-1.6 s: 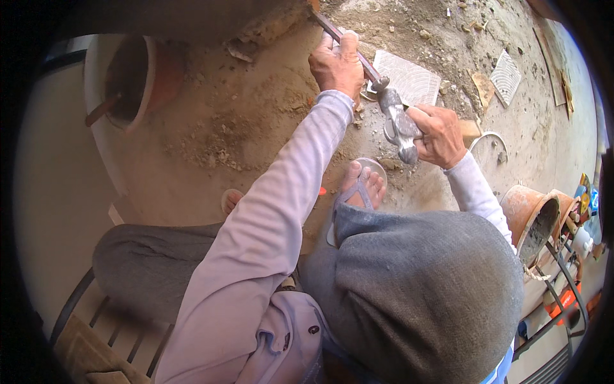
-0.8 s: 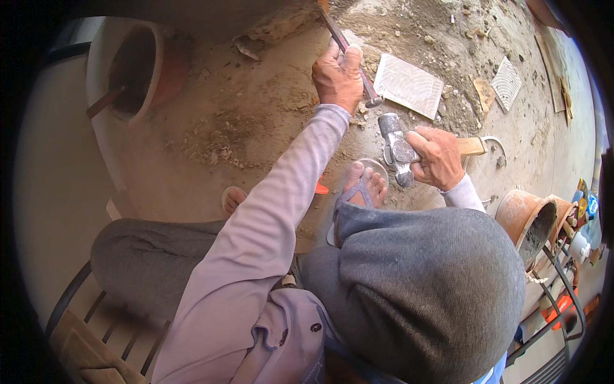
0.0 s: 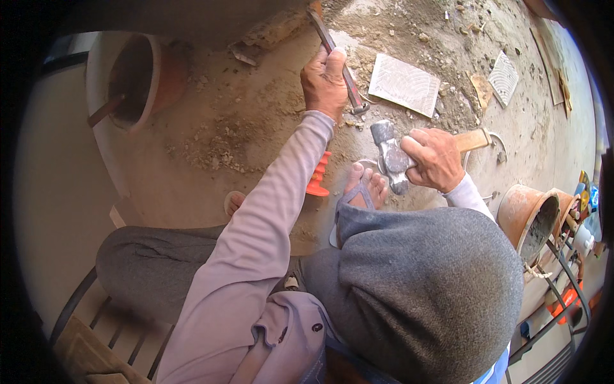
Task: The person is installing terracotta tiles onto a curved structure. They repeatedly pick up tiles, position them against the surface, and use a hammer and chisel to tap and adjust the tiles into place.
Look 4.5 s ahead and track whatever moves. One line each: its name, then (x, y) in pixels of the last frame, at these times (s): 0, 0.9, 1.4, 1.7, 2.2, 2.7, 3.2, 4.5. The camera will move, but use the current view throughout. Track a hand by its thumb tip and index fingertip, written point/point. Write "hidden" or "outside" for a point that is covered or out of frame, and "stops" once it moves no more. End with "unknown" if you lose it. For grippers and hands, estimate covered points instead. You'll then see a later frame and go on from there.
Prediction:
ball-peen hammer with wooden handle: (399, 156) (393, 152) (402, 149) (404, 136) (410, 137) (408, 138) (405, 164) (408, 158)
dark red steel chisel: (337, 61) (342, 58) (347, 55) (347, 53) (354, 52) (348, 50) (334, 79) (290, 94)
left hand: (339, 51)/(343, 52) (342, 44)/(345, 49) (344, 41)/(351, 48) (345, 40)/(351, 48) (350, 38)/(350, 44) (346, 44)/(347, 50) (336, 74)/(335, 81) (321, 100)/(316, 76)
right hand: (411, 162)/(411, 150) (405, 151)/(404, 137) (413, 148)/(412, 135) (416, 146)/(412, 130) (426, 143)/(424, 130) (424, 144)/(423, 132) (415, 171)/(415, 161) (414, 173)/(417, 161)

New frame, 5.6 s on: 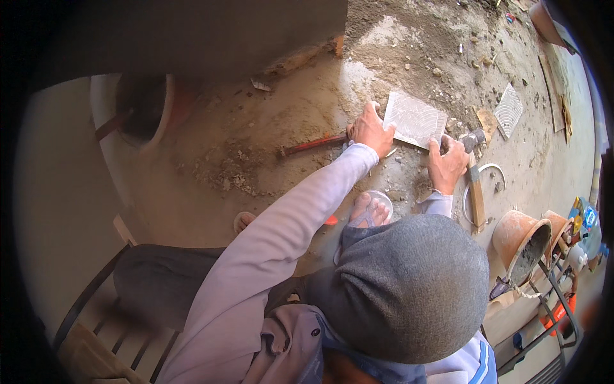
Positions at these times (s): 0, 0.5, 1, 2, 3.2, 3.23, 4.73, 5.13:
pale rectangular tile: (415, 121) (368, 108) (302, 86) (292, 67) (298, 67) (295, 66) (300, 70) (314, 69)
left hand: (391, 125)/(376, 110) (332, 123)/(336, 116) (264, 101)/(264, 98) (267, 74)/(271, 74) (282, 72)/(273, 78) (282, 73)/(273, 77) (297, 62)/(284, 81) (317, 58)/(300, 85)
right hand: (431, 140)/(446, 136) (407, 117)/(401, 108) (332, 72)/(329, 75) (299, 65)/(322, 63) (330, 67)/(340, 53) (328, 67)/(337, 51) (410, 90)/(417, 77) (381, 238)/(399, 191)

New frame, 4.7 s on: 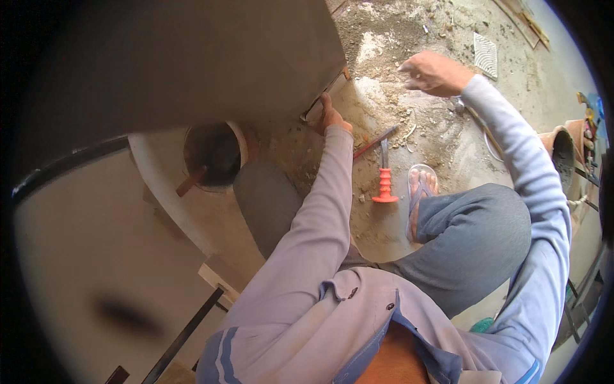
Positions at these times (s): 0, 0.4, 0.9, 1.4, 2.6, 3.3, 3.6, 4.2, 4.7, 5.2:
ball-peen hammer with wooden handle: (473, 108) (473, 108) (473, 108) (473, 108) (473, 108) (474, 109) (475, 109) (398, 131) (378, 139) (374, 134)
pale rectangular tile: (324, 100) (337, 94) (343, 94) (350, 94) hidden hidden hidden (321, 108) (316, 106) (314, 106)
left hand: (320, 95)/(315, 113) (333, 87)/(329, 111) (332, 81)/(338, 100) (348, 80)/(342, 103) (318, 109)/(316, 117) (316, 119)/(314, 122) (314, 115)/(315, 121) (310, 112)/(315, 119) (310, 104)/(313, 115) (310, 102)/(312, 114)
right hand: (401, 84)/(402, 72) (413, 168)/(413, 142) (421, 202)/(427, 176) (453, 258)/(461, 225) (417, 133)/(411, 139) (478, 133)/(479, 115) (484, 129)/(481, 113) (413, 174)/(411, 171) (397, 181)/(394, 178) (388, 179)/(385, 175)

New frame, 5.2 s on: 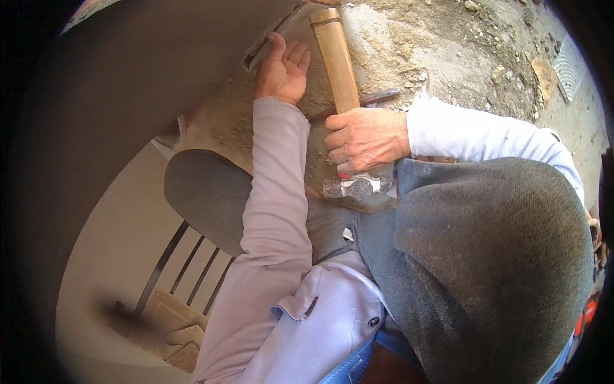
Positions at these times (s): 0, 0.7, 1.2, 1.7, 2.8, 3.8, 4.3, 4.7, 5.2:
ball-peen hammer with wooden handle: (348, 108) (398, 169) (500, 225) (485, 251) (454, 193) (462, 202) (463, 212) (476, 209) (443, 181)
dark red steel chisel: (331, 111) (331, 111) (331, 111) (331, 111) (331, 111) (331, 111) (331, 111) (346, 94) (342, 76)
pale rectangular tile: (283, 34) (288, 27) (277, 29) (286, 33) (291, 32) (466, 79) (470, 122) stops
left hand: (270, 33)/(286, 40) (278, 19)/(291, 30) (285, 9)/(301, 20) (285, 14)/(300, 13) (264, 24)/(276, 26) (461, 77)/(459, 63) (409, 103)/(402, 84) (363, 84)/(351, 81) (320, 35)/(330, 34)
right hand: (358, 166)/(356, 159) (400, 170)/(398, 163) (485, 227)/(491, 221) (462, 252)/(470, 245) (441, 192)/(444, 182) (450, 198)/(454, 187) (457, 201)/(462, 188) (501, 218)/(490, 178) (473, 176)/(441, 150)

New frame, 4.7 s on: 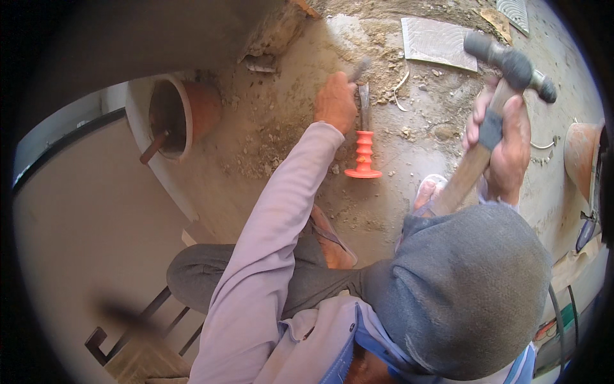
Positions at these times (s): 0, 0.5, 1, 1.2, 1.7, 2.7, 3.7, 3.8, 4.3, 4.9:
ball-peen hammer with wooden handle: (495, 111) (450, 107) (445, 99) (452, 115) (459, 117) (457, 104) (469, 107) (433, 76) (430, 78) (450, 112)
dark red steel chisel: (343, 86) (334, 55) (338, 44) (339, 39) (338, 34) (344, 36) (345, 23) (341, 21) (340, 17) (342, 51)
left hand: (359, 84)/(348, 84) (313, 31)/(321, 30) (311, 22)/(322, 21) (308, 22)/(320, 21) (319, 14)/(319, 16) (320, 15)/(330, 16) outside/(323, 5) outside/(321, 7) outside/(321, 3) (331, 24)/(339, 31)
right hand: (521, 103)/(491, 85) (476, 88)/(438, 87) (427, 91)/(427, 96) (433, 100)/(437, 105) (427, 101)/(433, 107) (433, 106)/(438, 109) (424, 87)/(430, 91) (417, 80)/(422, 84) (415, 84)/(418, 89) (430, 113)/(432, 117)

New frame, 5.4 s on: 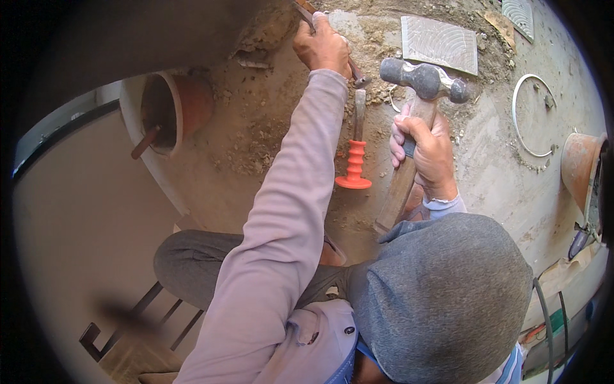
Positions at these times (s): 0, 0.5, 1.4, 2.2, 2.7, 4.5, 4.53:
ball-peen hammer with wooden handle: (421, 112) (423, 112) (450, 119) (415, 105) (411, 109) (492, 145) (492, 145)
dark red steel chisel: (330, 43) (337, 35) (346, 33) (346, 32) (345, 33) (353, 95) (353, 95)
left hand: (318, 13)/(325, 20) (320, 7)/(329, 14) (310, 9)/(326, 11) (303, 14)/(322, 14) (306, 12)/(322, 6) (304, 117)/(307, 89) (299, 105)/(301, 79)
right hand: (400, 117)/(402, 122) (404, 115)/(405, 118) (431, 107)/(434, 110) (398, 106)/(401, 107) (397, 109)/(398, 114) (480, 83)/(477, 48) (469, 71)/(461, 32)

